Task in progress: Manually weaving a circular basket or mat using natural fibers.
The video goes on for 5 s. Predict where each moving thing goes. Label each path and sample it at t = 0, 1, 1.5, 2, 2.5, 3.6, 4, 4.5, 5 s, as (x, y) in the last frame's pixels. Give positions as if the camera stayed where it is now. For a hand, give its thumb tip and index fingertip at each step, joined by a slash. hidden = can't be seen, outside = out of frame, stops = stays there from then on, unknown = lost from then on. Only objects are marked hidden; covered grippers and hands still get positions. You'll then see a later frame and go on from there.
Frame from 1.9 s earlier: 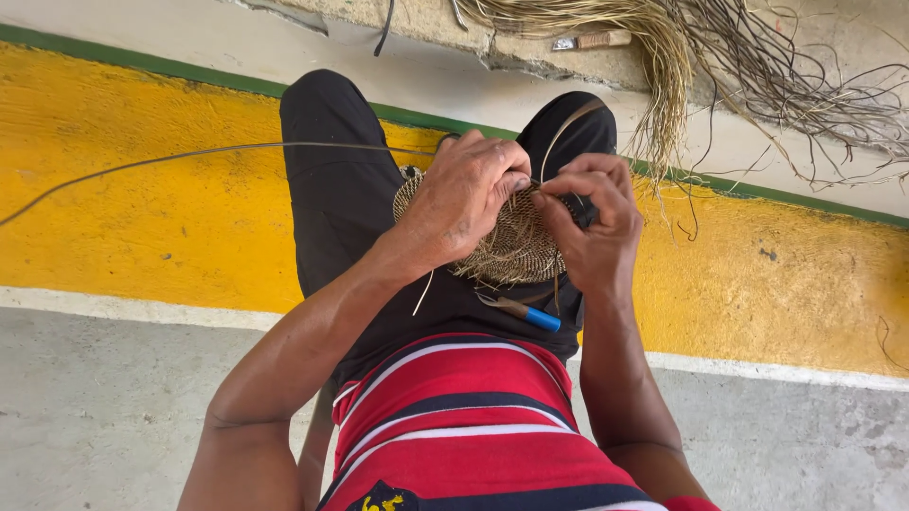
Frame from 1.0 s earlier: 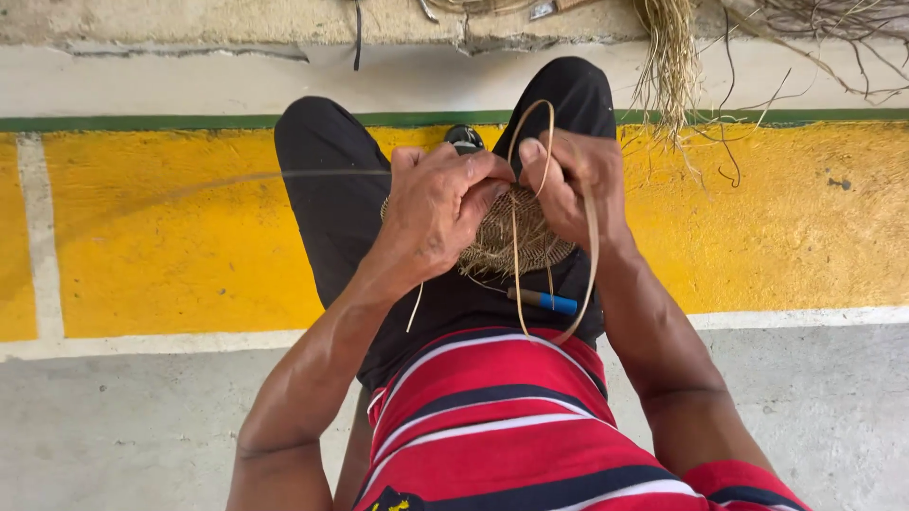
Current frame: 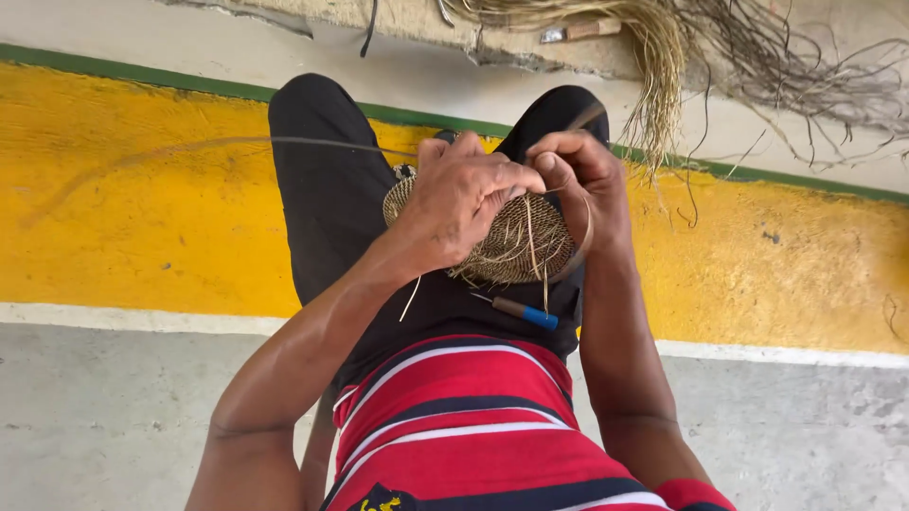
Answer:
light tan fiber strand: (579, 192) (556, 147) (574, 171) (579, 191) (549, 122) (554, 129) (556, 127) (595, 162) (581, 158)
long dark reed: (277, 139) (287, 143) (300, 155) (282, 148) (273, 154) (269, 154) (268, 156) (278, 120) (303, 123)
left hand: (513, 195)/(539, 188) (530, 206)/(552, 202) (521, 199)/(538, 191) (518, 203)/(543, 193) (505, 185)/(540, 176) (519, 173)/(514, 172) (519, 174)/(516, 174) (512, 173)/(516, 173) (533, 206)/(534, 204)
right hand: (545, 160)/(531, 153) (614, 51)/(591, 86) (650, 129)/(615, 136) (529, 168)/(522, 165) outside (539, 194)/(545, 189) (537, 193)/(543, 190) (581, 177)/(572, 159) (575, 162)/(562, 197)

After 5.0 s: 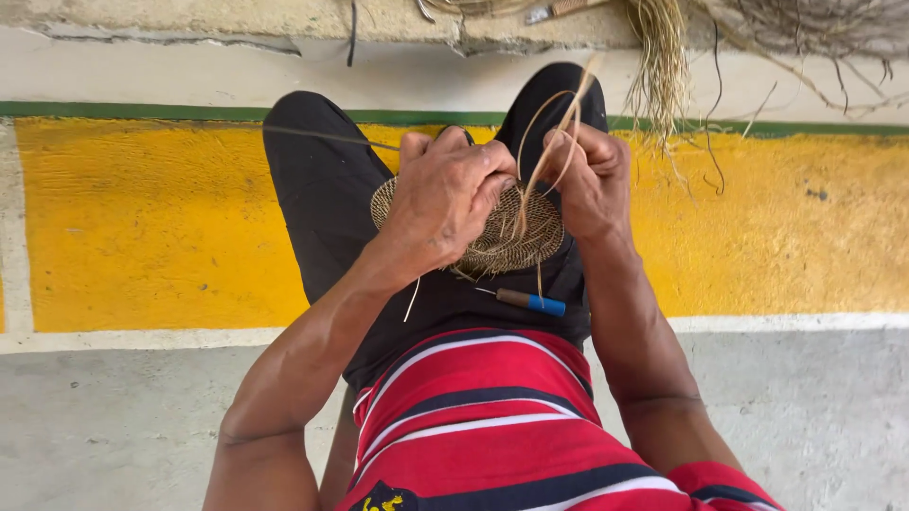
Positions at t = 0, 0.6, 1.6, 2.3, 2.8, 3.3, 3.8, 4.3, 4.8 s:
light tan fiber strand: (561, 128) (552, 126) (524, 103) (544, 141) (580, 160) (570, 163) (540, 121) (540, 141) (541, 106)
long dark reed: (270, 128) (271, 118) (250, 116) (279, 109) (260, 147) (249, 130) (246, 134) (246, 132) (259, 120)
left hand: (512, 183)/(513, 181) (502, 200)/(534, 182) (501, 189)/(528, 183) (508, 191)/(533, 189) (502, 193)/(534, 178) (502, 196)/(529, 182) (505, 204)/(533, 191) (509, 205)/(532, 198) (510, 180)/(532, 169)
right hand: (554, 133)/(547, 171) (530, 149)/(525, 168) (591, 5)/(551, 38) (596, 28)/(592, 74) (535, 167)/(522, 163) (545, 117)/(542, 122) (552, 88)/(544, 94) (565, 74)/(554, 88) outside

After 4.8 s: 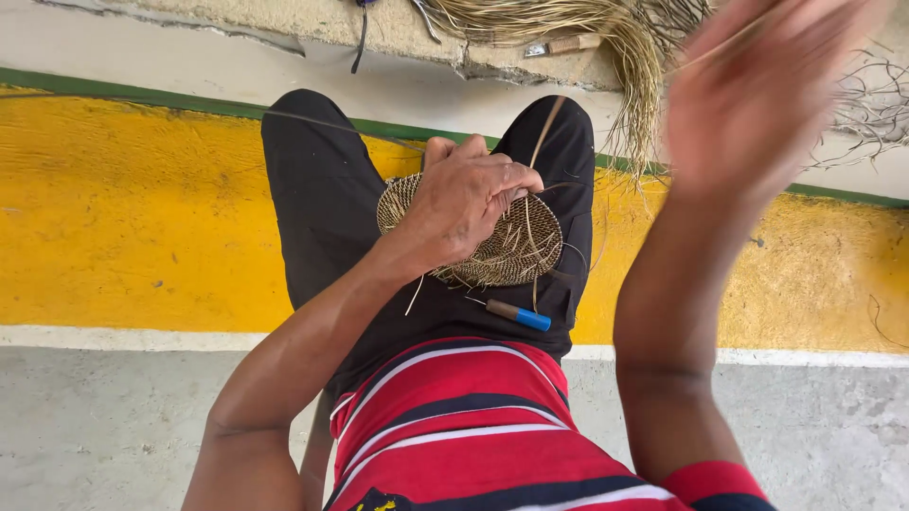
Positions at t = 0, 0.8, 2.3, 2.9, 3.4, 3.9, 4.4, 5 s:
light tan fiber strand: (547, 131) (541, 131) (543, 137) (539, 127) (544, 161) (588, 173) (525, 244) (536, 157)
long dark reed: (277, 112) (276, 136) (284, 135) (275, 130) (277, 126) (284, 129) (274, 139) (266, 127)
left hand: (515, 196)/(538, 187) (509, 180)/(522, 165) (506, 203)/(536, 194) (505, 204)/(534, 198) (505, 206)/(533, 205) (503, 199)/(528, 189) (507, 204)/(530, 195) (502, 204)/(528, 202)
right hand: (732, 52)/(743, 10) (562, 206)/(579, 201) (559, 187)/(548, 191) (574, 83)/(559, 69) (592, 62)/(590, 64) (678, 105)/(657, 93) (528, 173)/(522, 167) (572, 95)/(555, 116)

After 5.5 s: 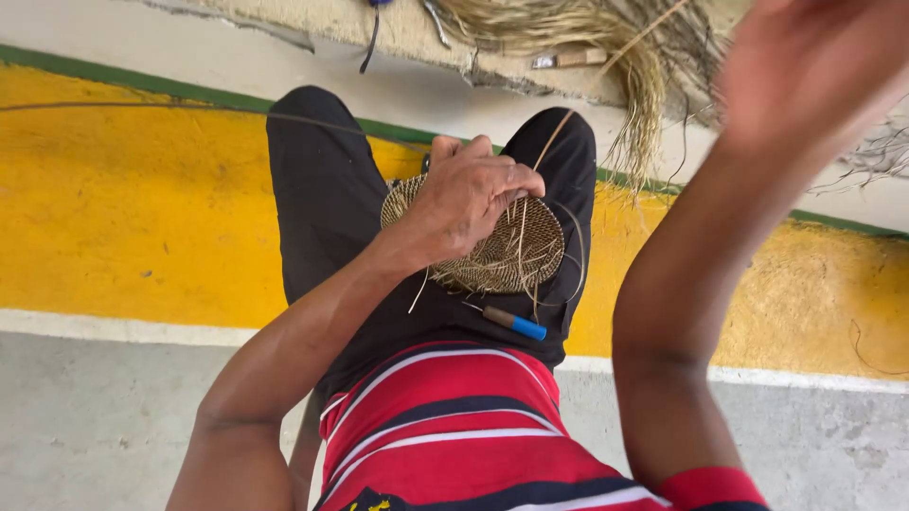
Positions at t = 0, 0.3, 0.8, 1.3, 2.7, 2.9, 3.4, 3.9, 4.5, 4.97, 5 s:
round woven basket: (483, 238) (477, 242) (482, 242) (481, 243) (491, 251) stops
light tan fiber strand: (561, 125) (519, 118) (541, 137) (543, 132) (544, 154) (541, 168) (577, 155) (570, 156) (528, 250) (584, 195) (586, 190)
long dark reed: (277, 115) (271, 119) (278, 139) (277, 144) (294, 138) (295, 135) (290, 129) (291, 141) stops
left hand: (518, 195)/(540, 194) (513, 199)/(535, 193) (506, 192)/(533, 170) (512, 188)/(527, 173) (515, 210)/(543, 204) (515, 212)/(543, 210) (519, 208)/(543, 210) (514, 196)/(532, 189) (515, 210)/(545, 200) (517, 206)/(538, 202) (516, 204)/(536, 199)
right hand: outside/(739, 4) (549, 202)/(578, 175) (546, 202)/(559, 198) (544, 201)/(557, 199) (551, 176)/(533, 184) (573, 115)/(563, 127) (558, 157)/(549, 181) (694, 36)/(656, 66) (528, 200)/(525, 191) (552, 154)/(552, 158) (537, 175)/(537, 174)

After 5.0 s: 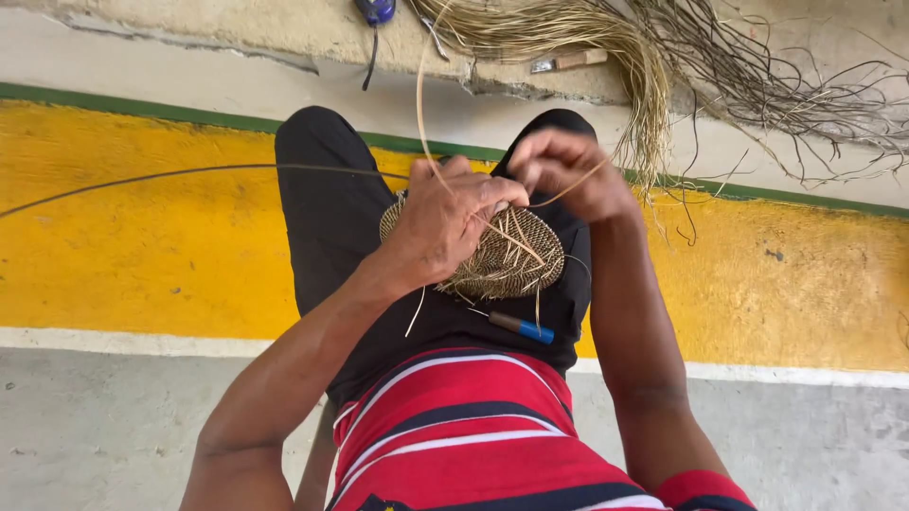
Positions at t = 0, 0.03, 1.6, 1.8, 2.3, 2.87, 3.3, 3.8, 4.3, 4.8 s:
round woven basket: (483, 247) (482, 248) (464, 240) (463, 241) (466, 241) (466, 241) (466, 242) (467, 243) (479, 252) (471, 252)
light tan fiber strand: (571, 187) (573, 182) hidden (527, 139) (529, 142) (534, 136) (531, 138) (526, 142) (573, 168) (551, 136)
long dark reed: (277, 166) (276, 164) (267, 141) (278, 124) (272, 146) (272, 145) (271, 145) (280, 129) (286, 149) (275, 145)
left hand: (501, 205)/(520, 199) (500, 203)/(519, 196) (513, 185)/(529, 192) (515, 184)/(527, 190) (497, 186)/(528, 166) (505, 189)/(523, 178) (504, 187)/(519, 176) (511, 196)/(518, 198) (513, 205)/(524, 202) (511, 218)/(537, 220)
right hand: (534, 149)/(535, 152) (522, 172)/(522, 170) unknown

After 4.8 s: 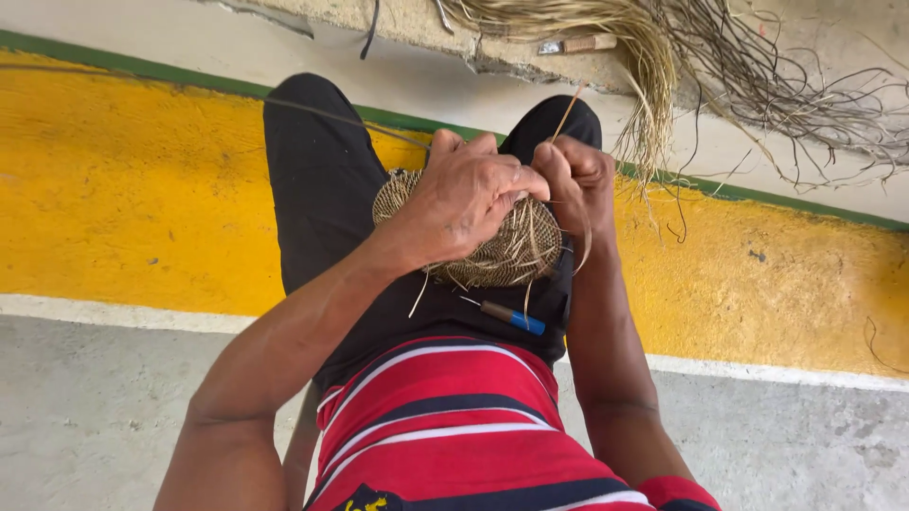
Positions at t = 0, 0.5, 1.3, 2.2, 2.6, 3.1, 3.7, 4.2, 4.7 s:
round woven basket: (476, 231) (485, 230) (488, 231) (488, 225) (487, 225) (482, 229) (481, 225) (477, 229) (484, 260)
light tan fiber strand: (564, 118) (587, 139) (577, 169) (564, 123) (546, 133) (564, 138) (558, 137) (557, 136) (545, 181)
long dark reed: (277, 101) (290, 93) (287, 104) (285, 86) (286, 86) (282, 97) (278, 106) (276, 105) (289, 177)
left hand: (519, 199)/(546, 202) (531, 202)/(552, 204) (513, 196)/(545, 193) (522, 184)/(553, 185) (525, 183)/(553, 187) (521, 188)/(551, 189) (521, 179)/(537, 154) (522, 179)/(535, 162) (498, 247)/(503, 230)
right hand: (551, 143)/(542, 169) (563, 157)/(549, 174) (604, 152)/(581, 148) outside (578, 161)/(597, 147) (666, 170)/(668, 162) (543, 199)/(556, 194) (535, 197)/(548, 191) (572, 253)/(566, 237)

